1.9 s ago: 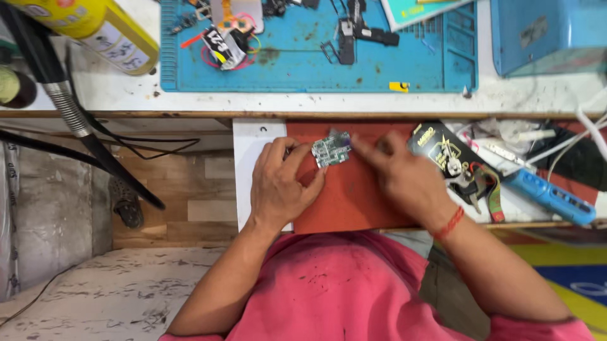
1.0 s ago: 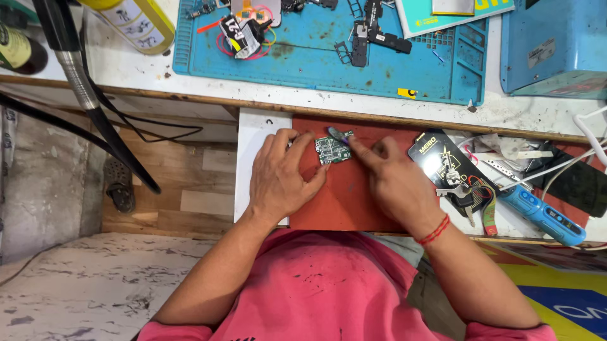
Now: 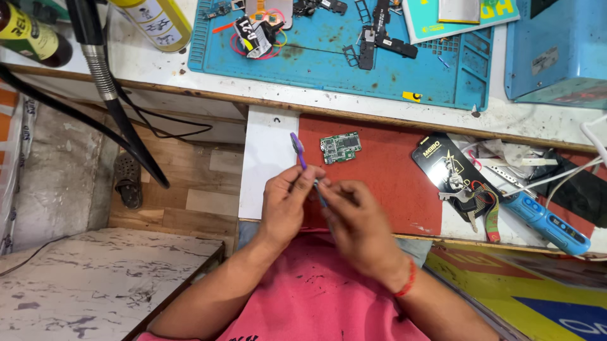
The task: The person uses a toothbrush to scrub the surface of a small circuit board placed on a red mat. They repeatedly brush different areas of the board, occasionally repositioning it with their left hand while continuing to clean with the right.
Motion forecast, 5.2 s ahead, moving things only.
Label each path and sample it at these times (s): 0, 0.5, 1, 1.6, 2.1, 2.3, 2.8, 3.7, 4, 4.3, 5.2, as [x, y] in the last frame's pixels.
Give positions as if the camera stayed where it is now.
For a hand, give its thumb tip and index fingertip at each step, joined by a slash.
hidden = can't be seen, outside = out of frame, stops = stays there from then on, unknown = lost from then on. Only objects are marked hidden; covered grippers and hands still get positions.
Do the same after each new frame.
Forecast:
purple toothbrush: [303, 163] [331, 196] [308, 168] [320, 165] [322, 174] [329, 177] [327, 177] [329, 176] [315, 161] [312, 159] [323, 161]
small green circuit board: [340, 147] [340, 147] [336, 152] [334, 154] [330, 157] stops
left hand: [312, 173]/[324, 177] [320, 206]/[335, 193] [289, 190]/[301, 171] [299, 194]/[314, 169] [293, 199]/[309, 173] [299, 198]/[315, 170] [302, 198]/[317, 174] [300, 200]/[316, 175] [296, 198]/[308, 172] [294, 191]/[306, 164] [302, 193]/[313, 165]
right hand: [325, 212]/[324, 180] [355, 189]/[350, 178] [347, 164]/[350, 134] [342, 168]/[347, 137] [343, 174]/[350, 150] [350, 167]/[348, 147] [349, 169]/[350, 152] [351, 164]/[347, 145] stops

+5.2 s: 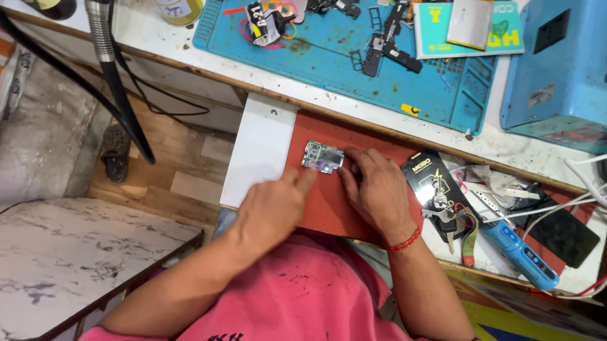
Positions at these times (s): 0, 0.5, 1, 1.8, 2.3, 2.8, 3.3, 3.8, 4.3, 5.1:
purple toothbrush: [318, 165] [307, 167] [301, 151] [317, 177] [305, 160] [302, 163] [302, 163] [299, 156] [307, 157] [311, 163]
left hand: [293, 192]/[308, 167] [284, 197]/[299, 173] [279, 187]/[294, 161] [282, 193]/[304, 167] [277, 188]/[297, 164] [281, 191]/[296, 167] [281, 193]/[297, 169] [277, 187]/[292, 165] [285, 188]/[300, 165] [290, 186]/[304, 160]

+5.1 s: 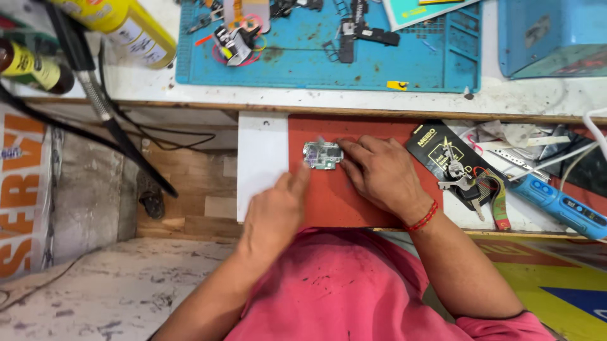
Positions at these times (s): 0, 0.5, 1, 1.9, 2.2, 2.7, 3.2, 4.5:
purple toothbrush: [311, 161] [320, 156] [320, 165] [310, 156] [304, 153] [306, 157] [309, 157] [300, 151]

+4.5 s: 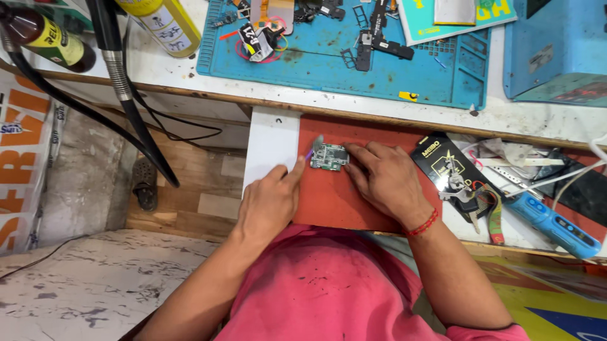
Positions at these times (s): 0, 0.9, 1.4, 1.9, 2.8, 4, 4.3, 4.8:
purple toothbrush: [309, 155] [316, 175] [319, 182] [311, 160] [310, 162] [355, 152] [345, 167] [351, 161]
left hand: [294, 183]/[303, 159] [289, 197]/[305, 169] [299, 207]/[311, 183] [287, 195]/[306, 169] [280, 188]/[304, 163] [329, 177]/[319, 145] [329, 173]/[316, 143] [327, 177]/[315, 149]
right hand: [347, 164]/[346, 144] [350, 161]/[348, 142] [349, 168]/[348, 149] [347, 167]/[346, 147] [347, 167]/[346, 147] [376, 188]/[361, 154] [370, 203]/[350, 168] [371, 197]/[355, 162]

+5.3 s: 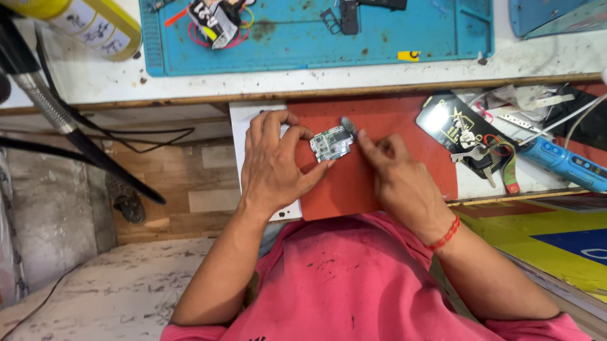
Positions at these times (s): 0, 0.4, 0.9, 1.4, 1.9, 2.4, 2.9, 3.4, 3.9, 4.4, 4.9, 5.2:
purple toothbrush: [355, 134] [350, 139] [350, 133] [352, 132] [350, 140] [337, 134] [356, 130] [354, 140] [349, 145] [352, 135] [348, 140] [350, 144]
right hand: [381, 167]/[361, 133] [377, 168]/[356, 136] [379, 165]/[357, 132] [400, 145]/[359, 128] [401, 147]/[354, 138] [389, 144]/[344, 134] [411, 138]/[361, 126] [406, 150]/[359, 138] [379, 177]/[354, 141] [380, 166]/[357, 133] [382, 175]/[355, 140] [382, 175]/[354, 141]

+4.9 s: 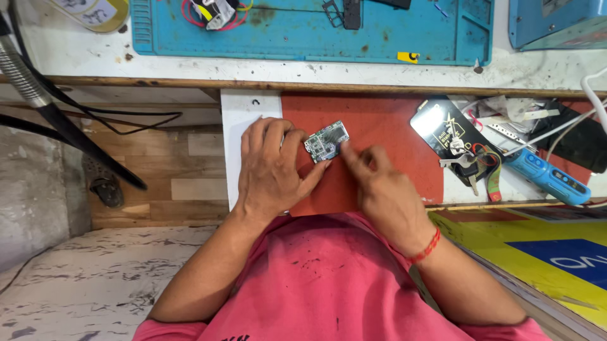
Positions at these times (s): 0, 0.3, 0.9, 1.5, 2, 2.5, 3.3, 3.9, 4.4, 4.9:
purple toothbrush: [339, 144] [341, 149] [351, 137] [339, 136] [342, 129] [342, 131] [325, 145] [327, 147] [321, 143] [351, 130]
right hand: [371, 182]/[346, 145] [371, 181]/[345, 145] [377, 174]/[358, 137] [368, 167]/[346, 136] [367, 157]/[347, 126] [373, 162]/[350, 133] [356, 176]/[332, 147] [361, 183]/[335, 150] [359, 177]/[333, 143] [384, 165]/[358, 129]

